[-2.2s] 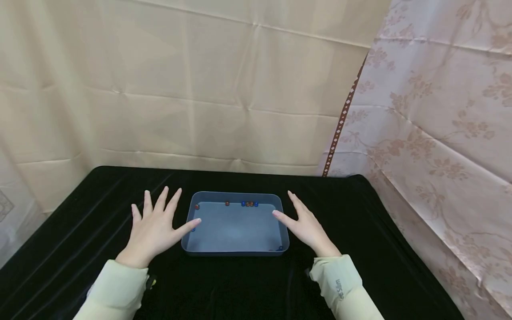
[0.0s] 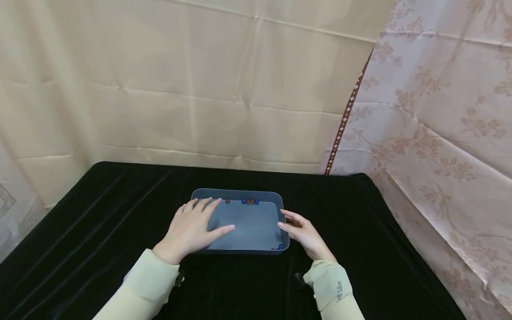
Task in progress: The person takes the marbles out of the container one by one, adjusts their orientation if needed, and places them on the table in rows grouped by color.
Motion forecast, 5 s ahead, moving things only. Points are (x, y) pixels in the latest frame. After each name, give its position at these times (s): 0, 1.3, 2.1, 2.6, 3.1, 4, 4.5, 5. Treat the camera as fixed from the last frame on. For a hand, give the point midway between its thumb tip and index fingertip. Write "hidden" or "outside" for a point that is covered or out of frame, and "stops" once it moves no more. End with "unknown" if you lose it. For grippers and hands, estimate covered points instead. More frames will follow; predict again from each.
left hand: (227, 213) (263, 216) (274, 223) (279, 229) (281, 236) (285, 246) (284, 249) (284, 250)

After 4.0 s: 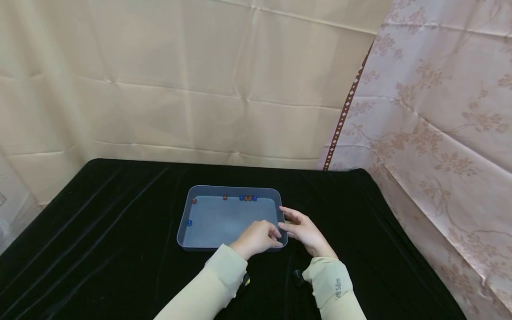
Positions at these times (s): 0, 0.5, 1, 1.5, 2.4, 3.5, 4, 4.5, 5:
dark blue glass marble: hidden hidden hidden hidden (283, 234) (275, 250) (274, 260) stops
left hand: (283, 243) (282, 246) (282, 247) (282, 241) (284, 235) (278, 250) (277, 261) stops

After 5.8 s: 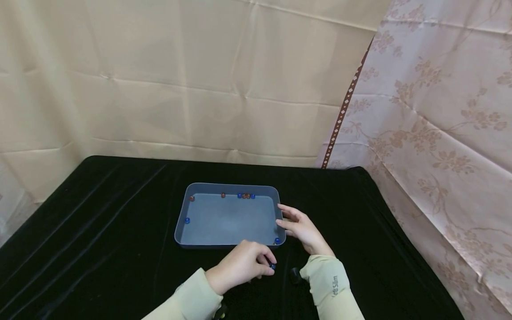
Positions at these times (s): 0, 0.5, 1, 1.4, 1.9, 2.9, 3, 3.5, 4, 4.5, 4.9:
left hand: (275, 269) (275, 269) (272, 270) (272, 271) (272, 271) (274, 258) (275, 255) (275, 237) (281, 237) (280, 240) (281, 242)

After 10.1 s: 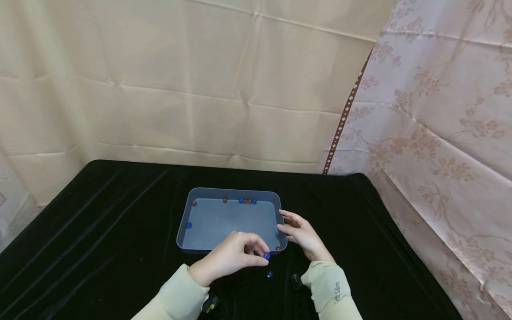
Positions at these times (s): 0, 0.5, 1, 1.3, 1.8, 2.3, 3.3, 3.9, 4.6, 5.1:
blue glass marble: (266, 256) (259, 262) (254, 267) (252, 273) stops
left hand: (269, 257) (262, 262) (257, 269) (256, 274) (255, 276) (255, 273) (253, 275) (254, 275) (253, 272) (256, 262)

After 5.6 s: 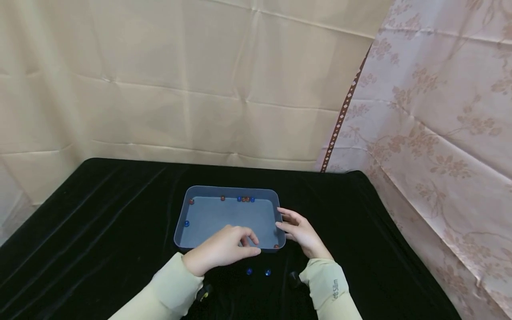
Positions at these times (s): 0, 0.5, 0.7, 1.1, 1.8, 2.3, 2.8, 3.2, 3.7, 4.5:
amber glass marble: (276, 246) (276, 246) (276, 246) (276, 246) hidden hidden hidden hidden hidden (270, 238)
left hand: (260, 249) (270, 238) (273, 236) (277, 242) (280, 244) (280, 246) (280, 247) (278, 249) (275, 247) (273, 240)

